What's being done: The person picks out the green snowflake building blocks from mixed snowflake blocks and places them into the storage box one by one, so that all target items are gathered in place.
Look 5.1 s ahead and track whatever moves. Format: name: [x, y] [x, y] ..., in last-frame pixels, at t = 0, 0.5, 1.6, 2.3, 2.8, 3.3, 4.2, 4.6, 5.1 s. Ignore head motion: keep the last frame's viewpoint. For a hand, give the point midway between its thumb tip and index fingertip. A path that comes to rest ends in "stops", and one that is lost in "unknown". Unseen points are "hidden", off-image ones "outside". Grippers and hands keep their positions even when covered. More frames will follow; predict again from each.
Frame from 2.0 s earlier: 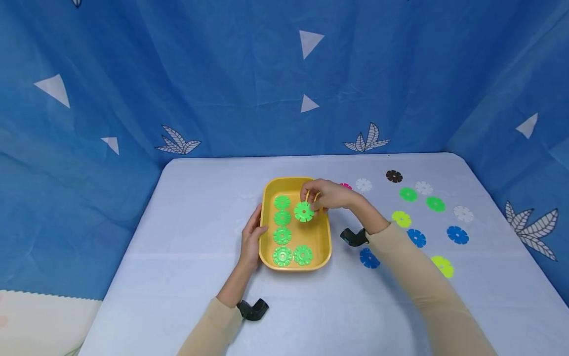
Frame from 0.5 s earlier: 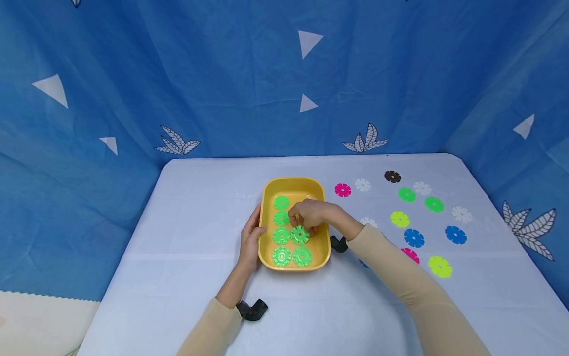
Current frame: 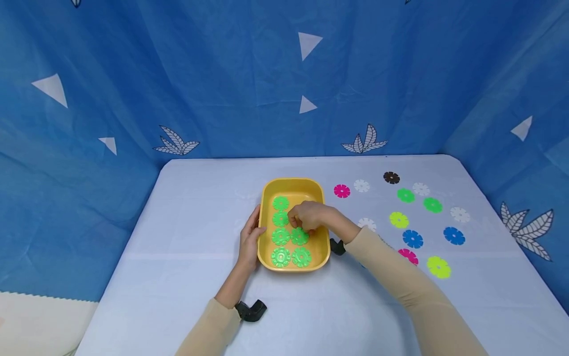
green snowflake block: [433, 205] [433, 205] [433, 205] [433, 205] [431, 204] [415, 202] [386, 200] [337, 192] [300, 200]
right hand: [303, 230] [307, 211] [444, 192] [441, 207] [441, 208] unknown

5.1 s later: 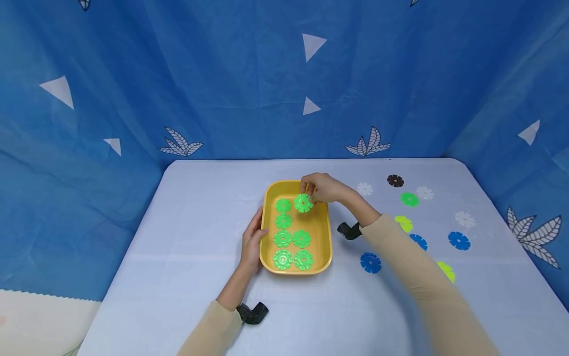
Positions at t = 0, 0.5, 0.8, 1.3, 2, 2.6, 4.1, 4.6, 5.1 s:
green snowflake block: [304, 203] [301, 216] stops
green snowflake block: [410, 199] [410, 199] [410, 199] [410, 199] [410, 199] [410, 199] [410, 198] [402, 194] [358, 185]
right hand: [307, 198] [303, 210] [303, 212] [303, 214] [321, 202] [400, 190] [418, 199] [411, 191] [365, 181]

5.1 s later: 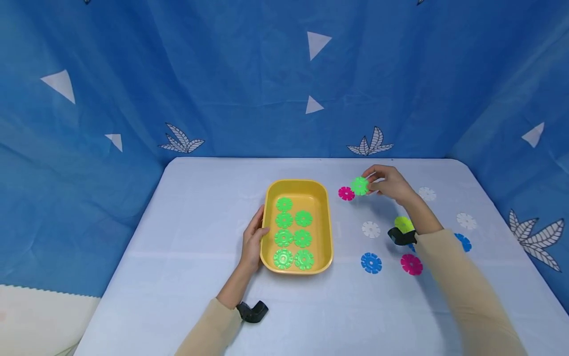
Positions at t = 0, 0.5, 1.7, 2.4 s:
green snowflake block: [360, 186] [312, 186] [302, 202] [302, 204]
right hand: [366, 181] [318, 182] [301, 193] [306, 194]

